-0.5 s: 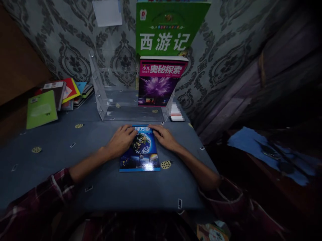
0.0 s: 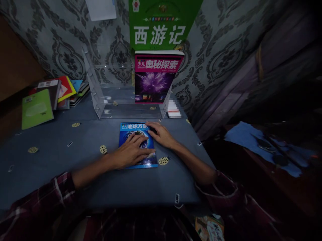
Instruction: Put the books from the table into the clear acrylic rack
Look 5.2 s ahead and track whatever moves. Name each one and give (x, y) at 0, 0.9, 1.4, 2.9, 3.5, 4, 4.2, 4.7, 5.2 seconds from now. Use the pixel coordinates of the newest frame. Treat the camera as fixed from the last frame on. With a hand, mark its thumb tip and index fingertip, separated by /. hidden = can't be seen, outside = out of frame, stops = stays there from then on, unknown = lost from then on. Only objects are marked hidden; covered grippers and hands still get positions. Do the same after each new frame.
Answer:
blue book with Earth cover: (137, 144) (136, 145) (135, 144) (116, 140) (116, 140) (117, 139) (115, 139) (113, 141) (113, 142)
left hand: (147, 156)/(155, 152) (142, 153)/(146, 152) (128, 139)/(129, 128) (136, 145)/(134, 145) (136, 144)/(134, 145) (119, 146)/(119, 138) (114, 152)/(112, 140) (113, 168)/(115, 147) (106, 168)/(107, 160)
right hand: (148, 131)/(143, 124) (147, 148)/(142, 138) (146, 150)/(142, 138) (147, 140)/(142, 136) (147, 141)/(139, 140) (141, 151)/(139, 145) (139, 149)/(137, 142) (138, 140)/(136, 131) (138, 141)/(136, 132)

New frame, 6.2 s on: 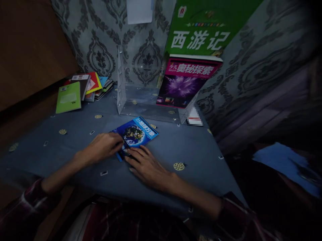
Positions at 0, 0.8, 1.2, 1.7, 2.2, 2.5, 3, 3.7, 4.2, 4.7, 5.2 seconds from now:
blue book with Earth cover: (132, 137) (134, 140) (139, 139) (145, 133) (156, 124) (149, 128) (148, 128) (155, 120) (171, 109) (186, 90) (179, 97)
left hand: (122, 143)/(122, 143) (135, 123)/(133, 125) (138, 122)/(136, 125) (134, 118)/(134, 116) (139, 114)/(139, 113) (133, 120)/(137, 126) (142, 130)/(139, 127) (144, 127)/(140, 126) (156, 112)/(155, 112) (164, 96)/(166, 91) (161, 102)/(161, 100)
right hand: (128, 169)/(123, 159) (140, 151)/(138, 140) (151, 139)/(154, 127) (165, 131)/(163, 118) (179, 130)/(171, 122) (166, 140)/(167, 126) (164, 139)/(164, 126) (170, 130)/(168, 119) (185, 116)/(183, 113) (200, 98)/(197, 94) (192, 105)/(190, 101)

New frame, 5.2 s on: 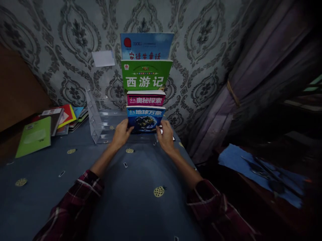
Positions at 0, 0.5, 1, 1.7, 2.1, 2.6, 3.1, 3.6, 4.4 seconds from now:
blue book with Earth cover: (145, 121) (145, 124) (146, 125) (147, 131) stops
light green book with girl on cover: (35, 136) (35, 136) (35, 136) (35, 136) (35, 136) (33, 136) (33, 143) (59, 172) (96, 180)
left hand: (132, 127)/(132, 125) (132, 129)/(130, 125) (133, 127)/(130, 125) (136, 131)/(130, 127) (95, 132)/(94, 127) (53, 143)/(40, 139) (44, 154)/(46, 153) (76, 170)/(75, 172) (81, 172)/(80, 163)
right hand: (157, 126)/(155, 123) (158, 127)/(158, 119) (159, 125)/(158, 119) (164, 130)/(161, 130) (160, 142)/(158, 138) (153, 152)/(151, 151) (153, 153)/(150, 152) stops

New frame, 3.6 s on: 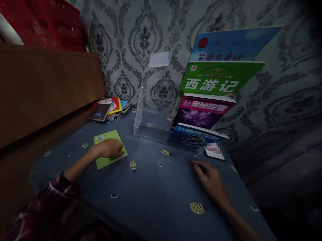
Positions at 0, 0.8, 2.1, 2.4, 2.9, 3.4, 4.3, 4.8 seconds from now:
light green book with girl on cover: (110, 148) (132, 166) (167, 180) (168, 180) (168, 180) (166, 179) (177, 164) (167, 160)
left hand: (121, 151)/(118, 153) (122, 154)/(121, 147) (154, 170)/(153, 160) (163, 172)/(168, 166) (186, 216)/(198, 205) (172, 206)/(178, 189) (156, 157)/(156, 158) (151, 140)/(148, 146)
right hand: (194, 164)/(189, 162) (194, 165)/(188, 163) (176, 176)/(170, 164) (190, 167)/(181, 160) (190, 168)/(181, 161) (184, 173)/(178, 166) (194, 180)/(183, 169) (177, 175)/(173, 172)

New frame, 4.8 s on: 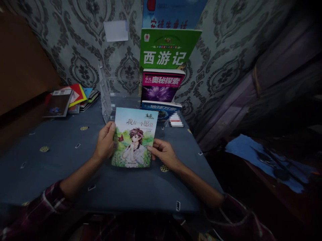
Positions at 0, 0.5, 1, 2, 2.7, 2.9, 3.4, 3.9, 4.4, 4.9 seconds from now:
light green book with girl on cover: (134, 137) (135, 149) (136, 151) stops
left hand: (117, 123)/(118, 130) (124, 137)/(122, 131) (123, 137)/(125, 134) (123, 138)/(125, 135) (143, 157)/(152, 155) (145, 171)/(156, 171) (125, 135)/(131, 133) stops
right hand: (146, 148)/(144, 147) (145, 149)/(144, 145) (150, 146)/(149, 140) (147, 137)/(140, 131) (147, 138)/(141, 131) (147, 138)/(141, 131) (137, 145)/(131, 140) (122, 183)/(112, 175) (138, 169)/(132, 155) (143, 139)/(141, 132)

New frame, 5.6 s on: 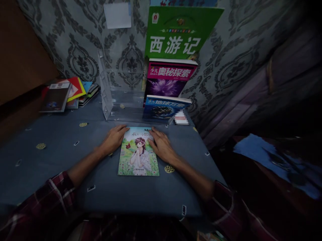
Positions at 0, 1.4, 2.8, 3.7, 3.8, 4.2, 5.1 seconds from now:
light green book with girl on cover: (138, 151) (121, 147) (121, 148) (117, 143) stops
left hand: (124, 133)/(130, 129) (138, 157)/(136, 151) (139, 156)/(136, 153) (115, 172)/(119, 153) (114, 172)/(118, 157) (114, 169)/(110, 171) (112, 164)/(108, 168)
right hand: (149, 139)/(147, 131) (147, 140)/(142, 140) (145, 149)/(142, 150) (142, 137)/(137, 136) (142, 138)/(138, 137) (134, 150)/(128, 149) (115, 176)/(112, 173)

